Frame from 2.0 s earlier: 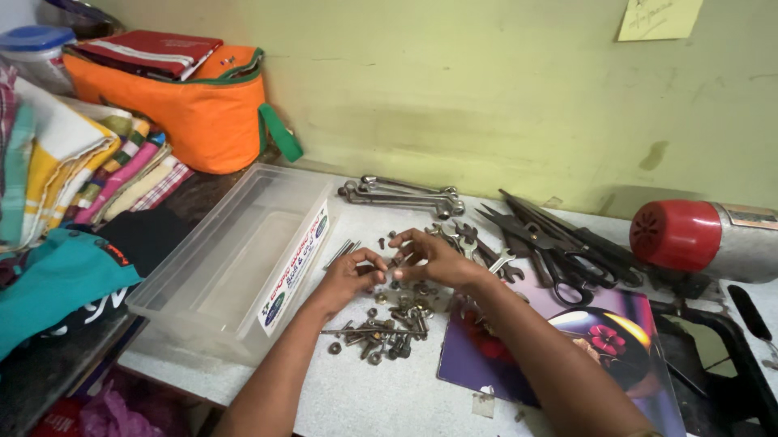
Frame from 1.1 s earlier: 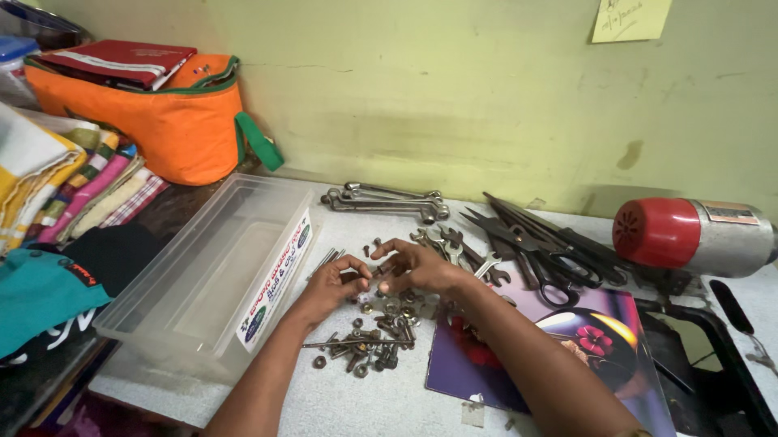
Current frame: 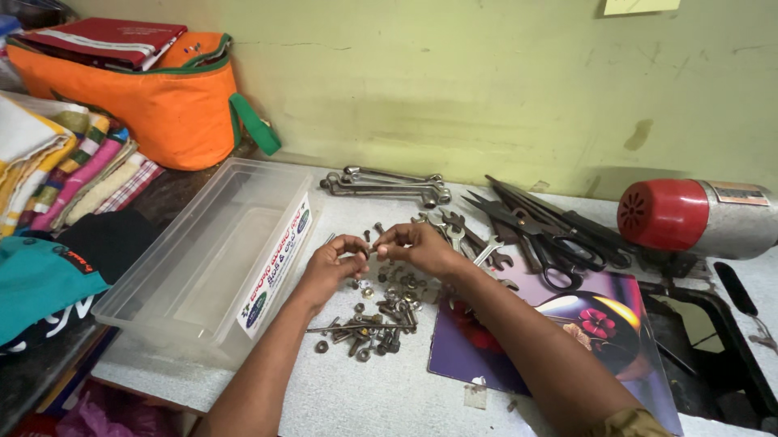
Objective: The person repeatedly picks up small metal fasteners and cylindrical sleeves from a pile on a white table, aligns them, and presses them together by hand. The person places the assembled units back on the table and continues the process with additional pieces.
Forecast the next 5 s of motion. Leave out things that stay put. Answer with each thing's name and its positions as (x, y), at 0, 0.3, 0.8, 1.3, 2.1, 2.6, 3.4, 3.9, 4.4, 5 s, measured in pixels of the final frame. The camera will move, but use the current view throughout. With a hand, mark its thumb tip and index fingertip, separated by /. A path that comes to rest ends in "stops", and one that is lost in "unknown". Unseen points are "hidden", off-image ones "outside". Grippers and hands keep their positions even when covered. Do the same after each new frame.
left hand: (366, 256)/(367, 250) (358, 247)/(363, 243) (365, 258)/(370, 247) (358, 256)/(360, 248) (361, 258)/(363, 252) (361, 259)/(363, 254) (356, 255)/(359, 249) (356, 256)/(361, 250) (348, 243)/(357, 242) (350, 246)/(359, 243)
right hand: (380, 254)/(377, 248) (379, 255)/(376, 242) (377, 239)/(374, 254) (375, 252)/(370, 247) (373, 245)/(370, 246) (372, 244)/(372, 253) (374, 263)/(373, 232) (373, 248)/(374, 251) (372, 255)/(370, 245) (375, 255)/(381, 244)

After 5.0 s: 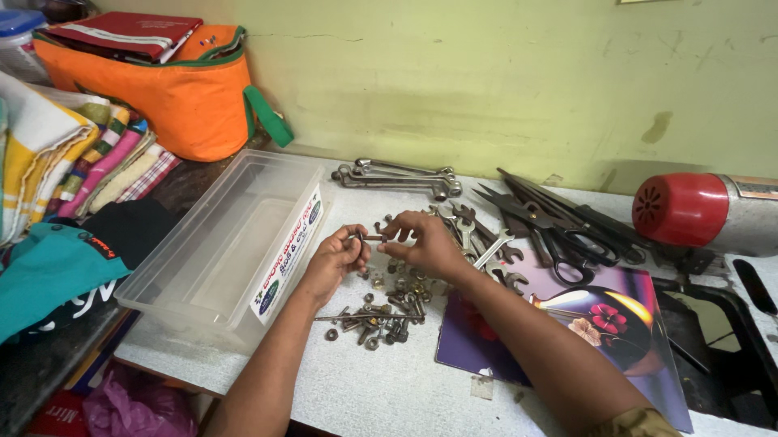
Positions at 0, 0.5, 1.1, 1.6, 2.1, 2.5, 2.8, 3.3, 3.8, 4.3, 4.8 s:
dark rusty bolt: (372, 238) (374, 240) (375, 238) (376, 240) (377, 241) (376, 235) (377, 245) (380, 237) (375, 243) (348, 222) (376, 236)
left hand: (360, 240)/(368, 237) (365, 244)/(372, 236) (369, 249)/(372, 238) (370, 251)/(373, 240) (369, 251)/(372, 239) (364, 245)/(371, 236) (370, 246)/(379, 238) (370, 241)/(373, 224) (373, 249)/(373, 239) (347, 233)/(339, 229) (391, 246)/(379, 241)
right hand: (383, 249)/(390, 238) (376, 230)/(380, 251) (388, 234)/(383, 234) (387, 237)/(386, 239) (387, 250)/(381, 231) (390, 265)/(386, 250) (388, 248)/(387, 242) (387, 246)/(391, 246) (376, 255)/(374, 241) (403, 276)/(400, 268) (424, 237)/(420, 229)

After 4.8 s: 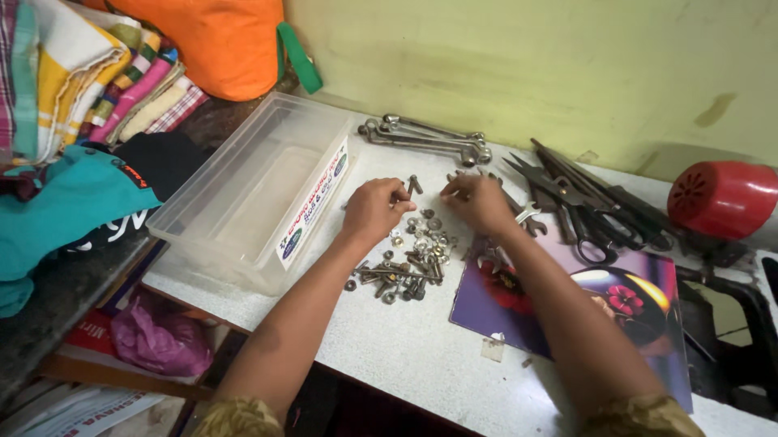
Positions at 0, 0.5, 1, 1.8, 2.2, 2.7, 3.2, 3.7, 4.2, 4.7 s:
dark rusty bolt: (402, 194) (414, 183) (425, 180) stops
short steel bolt: hidden hidden hidden hidden hidden hidden (386, 263) (401, 237) (409, 248) (414, 205)
left hand: (414, 207)/(402, 201) (419, 194)/(414, 186) (419, 192)/(414, 176) (373, 223)/(378, 212) (362, 226)/(370, 213) (354, 227)/(369, 216) (368, 247)/(375, 228) (387, 245)/(393, 224) (393, 245)/(400, 225) (408, 214)/(411, 199)
right hand: (448, 202)/(444, 194) (440, 211)/(423, 185) (442, 202)/(433, 192) (412, 236)/(393, 221) (411, 240)/(389, 228) (418, 235)/(405, 235) (400, 265)/(384, 265) (415, 251)/(408, 245) (415, 271)/(412, 260) (421, 212)/(425, 203)

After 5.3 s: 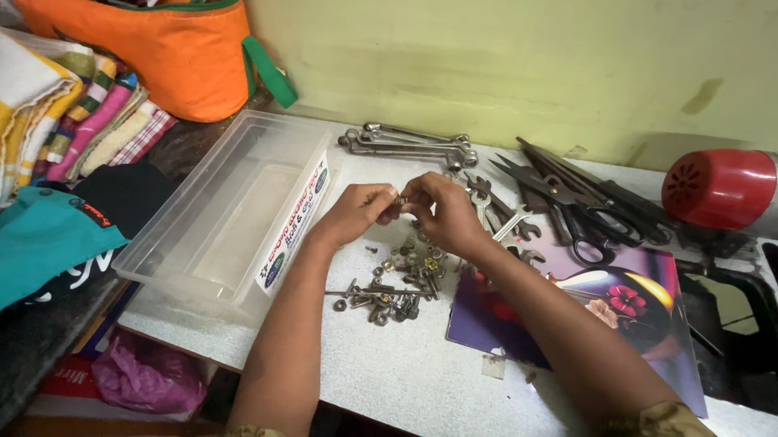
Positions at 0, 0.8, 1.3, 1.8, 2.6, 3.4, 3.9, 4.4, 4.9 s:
left hand: (398, 192)/(402, 205) (397, 183)/(398, 165) (407, 202)/(406, 173) (402, 195)/(401, 173) (393, 183)/(400, 170) (397, 180)/(389, 158) (413, 207)/(406, 160) (398, 187)/(394, 167) (409, 184)/(391, 149)
right hand: (406, 209)/(409, 195) (411, 202)/(414, 189) (415, 201)/(413, 188) (418, 201)/(414, 190) (418, 198)/(417, 187) (417, 197)/(419, 188) stops

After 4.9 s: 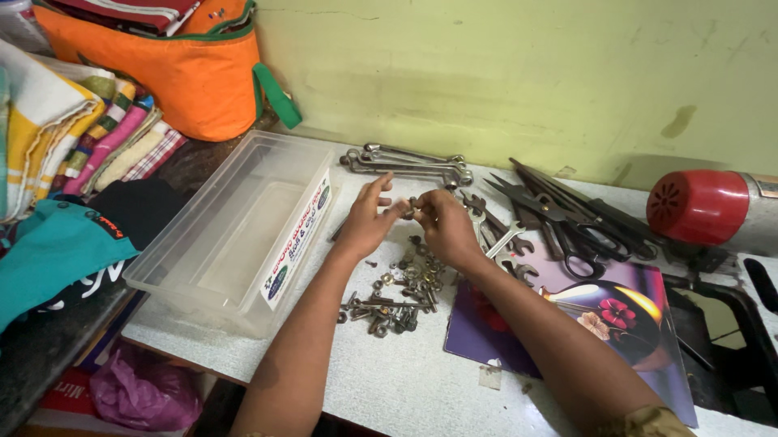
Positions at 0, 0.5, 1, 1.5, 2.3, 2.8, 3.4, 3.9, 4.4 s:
left hand: (408, 201)/(391, 168) (418, 227)/(417, 199) (407, 209)/(409, 190) (407, 217)/(405, 209) (396, 217)/(398, 208) (395, 217)/(399, 194) stops
right hand: (417, 216)/(422, 206) (418, 216)/(420, 208) (421, 201)/(412, 217) (422, 196)/(415, 222) (418, 200)/(412, 220) (418, 204)/(413, 209) (408, 220)/(413, 204) (414, 211)/(410, 218) (407, 237)/(401, 225)

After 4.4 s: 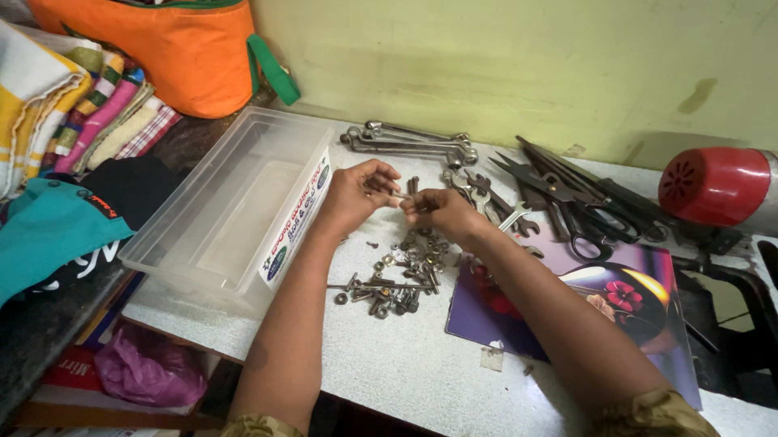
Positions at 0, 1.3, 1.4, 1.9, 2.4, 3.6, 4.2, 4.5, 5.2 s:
short steel bolt: (397, 195) (342, 236) (342, 242) (352, 247) (382, 213) (396, 205) (399, 195) (407, 188) (409, 187)
small metal nut: (406, 204) (419, 199) (431, 192) hidden hidden hidden hidden hidden hidden
left hand: (394, 198)/(397, 179) (339, 243)/(341, 228) (339, 254)/(345, 234) (347, 250)/(353, 231) (373, 207)/(385, 196) (391, 208)/(392, 195) (407, 205)/(398, 191) (414, 199)/(407, 182) (403, 278)/(414, 263)
right hand: (406, 219)/(401, 207) (426, 207)/(418, 204) (444, 199)/(431, 195) (447, 215)/(432, 210) (444, 216)/(431, 210) (441, 218)/(434, 212) (435, 218)/(433, 211) (438, 214)/(433, 211) (438, 208)/(433, 208)

